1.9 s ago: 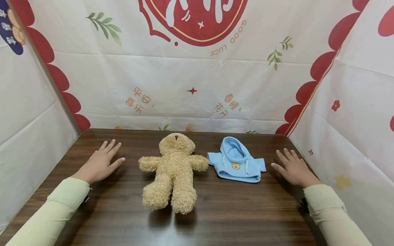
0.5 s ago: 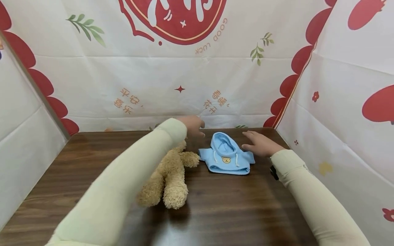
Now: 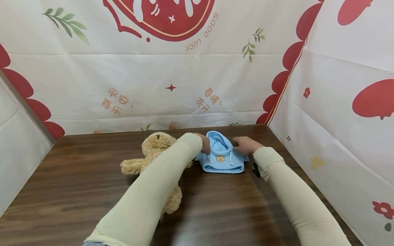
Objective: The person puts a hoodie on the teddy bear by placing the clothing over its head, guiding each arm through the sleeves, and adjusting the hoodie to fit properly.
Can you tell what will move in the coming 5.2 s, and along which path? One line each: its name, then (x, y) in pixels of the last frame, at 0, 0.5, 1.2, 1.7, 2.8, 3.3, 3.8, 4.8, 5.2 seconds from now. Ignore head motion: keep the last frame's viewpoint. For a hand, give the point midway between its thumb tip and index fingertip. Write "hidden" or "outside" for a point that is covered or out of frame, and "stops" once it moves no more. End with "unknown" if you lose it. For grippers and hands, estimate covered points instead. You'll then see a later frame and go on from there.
tan teddy bear: (157, 164) (157, 164) (157, 164) (157, 164) (165, 173) (185, 196) (181, 189) stops
light blue toy hoodie: (220, 155) (221, 156) (213, 136) (180, 122) (162, 150) (181, 167) (178, 161) (178, 122) (176, 131)
left hand: (211, 152) (209, 149) (197, 130) (162, 119) (151, 165) (167, 181) (163, 176) (164, 121) (163, 131)
right hand: (239, 144) (240, 150) (235, 129) (206, 114) (192, 155) (213, 170) (210, 167) (205, 121) (201, 129)

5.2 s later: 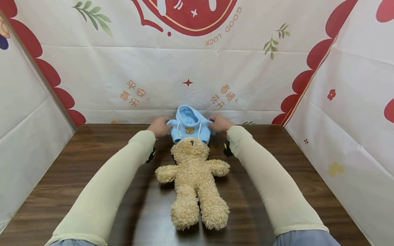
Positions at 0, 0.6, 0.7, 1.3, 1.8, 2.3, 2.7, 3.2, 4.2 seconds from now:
light blue toy hoodie: (190, 126) (189, 129) (189, 129) (189, 132) stops
left hand: (177, 126) (183, 141) (182, 145) (181, 150) (179, 151) (181, 150) stops
right hand: (215, 126) (208, 137) (208, 142) stops

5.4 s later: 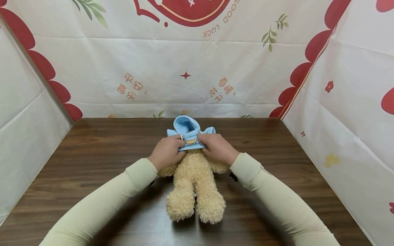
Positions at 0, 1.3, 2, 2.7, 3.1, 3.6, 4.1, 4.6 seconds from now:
light blue toy hoodie: (190, 135) (193, 143) stops
left hand: (188, 151) (188, 160) (193, 156) (193, 161) (192, 161) (196, 164) (194, 170) (204, 163)
right hand: (209, 147) (213, 159) (208, 156) (218, 156) (211, 162) (210, 163) (213, 164) (217, 159)

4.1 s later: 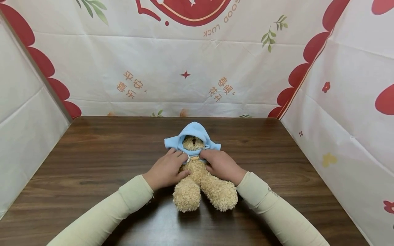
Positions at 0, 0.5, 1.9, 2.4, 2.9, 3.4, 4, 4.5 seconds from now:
tan teddy bear: (198, 171) (199, 168) (202, 162) (200, 164) (194, 166) (193, 158) stops
light blue toy hoodie: (193, 140) (194, 140) (189, 127) (186, 129) (191, 128) (189, 123) (190, 130) (191, 132)
left hand: (194, 168) (203, 162) (191, 141) (196, 152) (196, 143) (196, 137) (195, 142) (195, 147)
right hand: (212, 162) (216, 157) (210, 143) (210, 141) (202, 143) (200, 137) (200, 141) (202, 147)

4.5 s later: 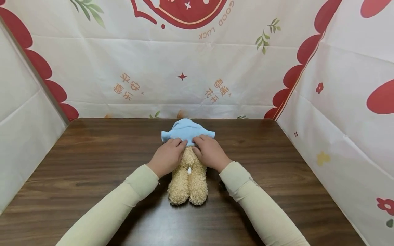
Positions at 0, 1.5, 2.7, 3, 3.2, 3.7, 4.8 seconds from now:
light blue toy hoodie: (187, 133) (187, 136) (186, 143) stops
left hand: (192, 147) (186, 153) (187, 164) (190, 155) (192, 150) (192, 149) (191, 155)
right hand: (199, 147) (201, 156) (204, 158) (200, 150) (199, 146) (198, 146) (201, 158)

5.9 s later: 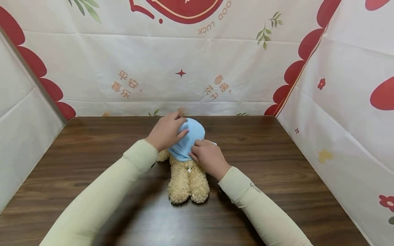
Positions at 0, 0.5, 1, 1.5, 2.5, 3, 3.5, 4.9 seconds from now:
tan teddy bear: (188, 165) (190, 165) (189, 164) (189, 164) (189, 160) stops
left hand: (193, 128) (194, 134) (193, 135) (192, 134) (188, 132) (187, 153) (190, 149) (183, 157)
right hand: (199, 157) (199, 134) (195, 132) (196, 131) (200, 130) (211, 151) (207, 154) (203, 155)

